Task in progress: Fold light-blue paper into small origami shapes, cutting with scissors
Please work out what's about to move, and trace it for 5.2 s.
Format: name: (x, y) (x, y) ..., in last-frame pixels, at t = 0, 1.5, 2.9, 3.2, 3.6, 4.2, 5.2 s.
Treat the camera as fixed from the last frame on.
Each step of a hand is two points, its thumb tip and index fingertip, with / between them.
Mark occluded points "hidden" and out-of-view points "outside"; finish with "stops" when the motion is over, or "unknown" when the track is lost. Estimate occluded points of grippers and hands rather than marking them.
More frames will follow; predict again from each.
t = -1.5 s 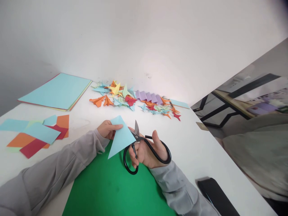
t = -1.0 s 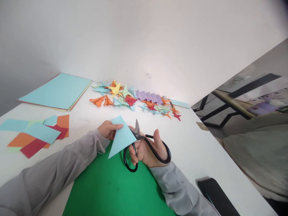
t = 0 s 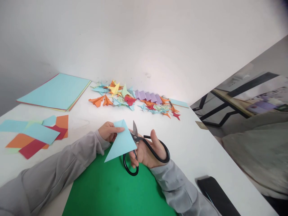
black-handled scissors: (143, 143) (143, 144) (142, 144) (142, 143) (151, 132) (153, 126) (160, 130)
folded light-blue paper: (122, 142) (123, 146) (123, 150) (124, 149) (122, 147) (122, 146) (129, 136)
left hand: (126, 130)/(129, 131) (127, 132)/(131, 131) (128, 131)/(131, 131) (128, 131)/(130, 131) (127, 129)/(124, 133) (126, 131)/(125, 131) (111, 119)/(112, 120)
right hand: (151, 128)/(124, 131) (152, 129)/(124, 130) (151, 130)/(123, 133) (152, 129)/(124, 133) (165, 124)/(138, 121) (150, 129)/(155, 122) (135, 135)/(140, 122)

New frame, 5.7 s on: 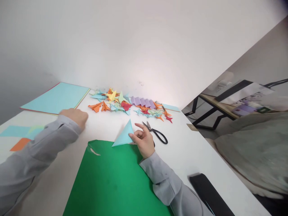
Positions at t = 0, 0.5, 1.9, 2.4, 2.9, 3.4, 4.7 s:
folded light-blue paper: (125, 136) (125, 136) (126, 131) (127, 125) (123, 130) stops
light-blue paper strip: (90, 132) (68, 136) stops
left hand: (93, 121)/(92, 121) (130, 143)/(128, 122) (121, 140)/(124, 120) (119, 133)/(122, 120) (122, 136)/(126, 129) (124, 140)/(125, 131) (124, 129)/(122, 128)
right hand: (130, 133)/(134, 124) (130, 128)/(134, 123) (134, 130)/(134, 127) (136, 128)/(135, 124) (137, 133)/(131, 129) (127, 139)/(127, 132) (129, 131)/(132, 128)

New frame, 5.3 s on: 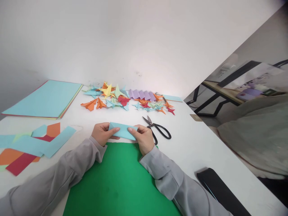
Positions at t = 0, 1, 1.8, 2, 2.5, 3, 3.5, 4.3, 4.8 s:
folded light-blue paper: (123, 131) (123, 131) (123, 135) (124, 140) (124, 141) (124, 141) (124, 135) stops
left hand: (121, 128)/(119, 128) (121, 128)/(119, 128) (123, 132)/(120, 133) (125, 136)/(120, 137) (123, 130)/(116, 139) (126, 139)/(121, 137) (125, 131)/(112, 132) (121, 124)/(115, 132) (125, 130)/(124, 131)
right hand: (128, 129)/(130, 132) (129, 128)/(131, 132) (126, 132)/(127, 131) (124, 135)/(125, 133) (124, 136)/(125, 136) (124, 135)/(125, 136) (125, 130)/(126, 131) stops

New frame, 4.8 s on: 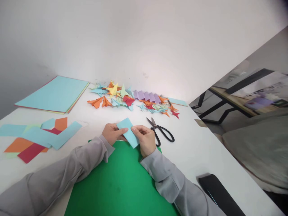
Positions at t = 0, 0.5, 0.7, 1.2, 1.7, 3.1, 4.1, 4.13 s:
folded light-blue paper: (129, 133) (129, 139) (130, 139) (132, 136) (132, 134) (134, 129) (132, 126) (131, 127)
left hand: (131, 129)/(129, 130) (131, 134)/(129, 135) (131, 134)/(129, 135) (133, 134)/(128, 137) (135, 137)/(129, 139) (136, 139)/(129, 137) (124, 121)/(121, 123) (123, 120)/(120, 122)
right hand: (131, 128)/(132, 128) (131, 131)/(135, 141) (129, 133)/(134, 142) (132, 129)/(136, 139) (133, 128)/(139, 139) (137, 124)/(141, 136) (131, 132)/(130, 138) (129, 134)/(128, 139)

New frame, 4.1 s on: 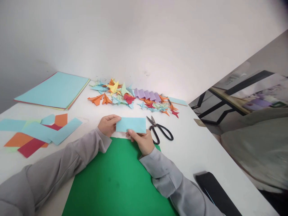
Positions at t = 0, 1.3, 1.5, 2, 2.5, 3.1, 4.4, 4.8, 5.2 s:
folded light-blue paper: (131, 125) (124, 136) (122, 132) (124, 133) (122, 133) (126, 144) (128, 140) (127, 144) (129, 143)
left hand: (123, 117)/(120, 119) (123, 121)/(118, 124) (120, 118)/(117, 121) (122, 119)/(118, 122) (121, 118)/(118, 121) (129, 130)/(126, 132) (128, 130)/(126, 130) (126, 135)/(126, 137) (124, 134)/(125, 135)
right hand: (129, 131)/(127, 136) (129, 131)/(135, 140) (131, 128)/(135, 139) (133, 128)/(131, 136) (128, 133)/(128, 136) (127, 133)/(127, 137) (128, 132)/(129, 134) (126, 137)/(127, 138) (129, 135)/(131, 136)

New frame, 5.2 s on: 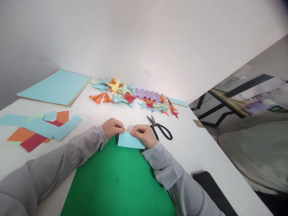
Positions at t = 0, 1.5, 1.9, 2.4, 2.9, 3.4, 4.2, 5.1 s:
folded light-blue paper: (130, 140) (126, 128) (126, 133) (131, 131) (133, 130) (130, 126) (131, 127) (132, 124)
left hand: (124, 132)/(125, 133) (123, 121)/(121, 122) (128, 127)/(126, 129) (128, 125)/(121, 129) (127, 127)/(128, 119) (128, 123)/(123, 128) (126, 126)/(129, 120) (128, 125)/(127, 127)
right hand: (129, 133)/(131, 134) (142, 121)/(140, 122) (130, 128)/(132, 129) (139, 121)/(139, 123) (141, 120)/(140, 124) (136, 124)/(133, 123) (132, 127)/(130, 125) (129, 130)/(131, 123)

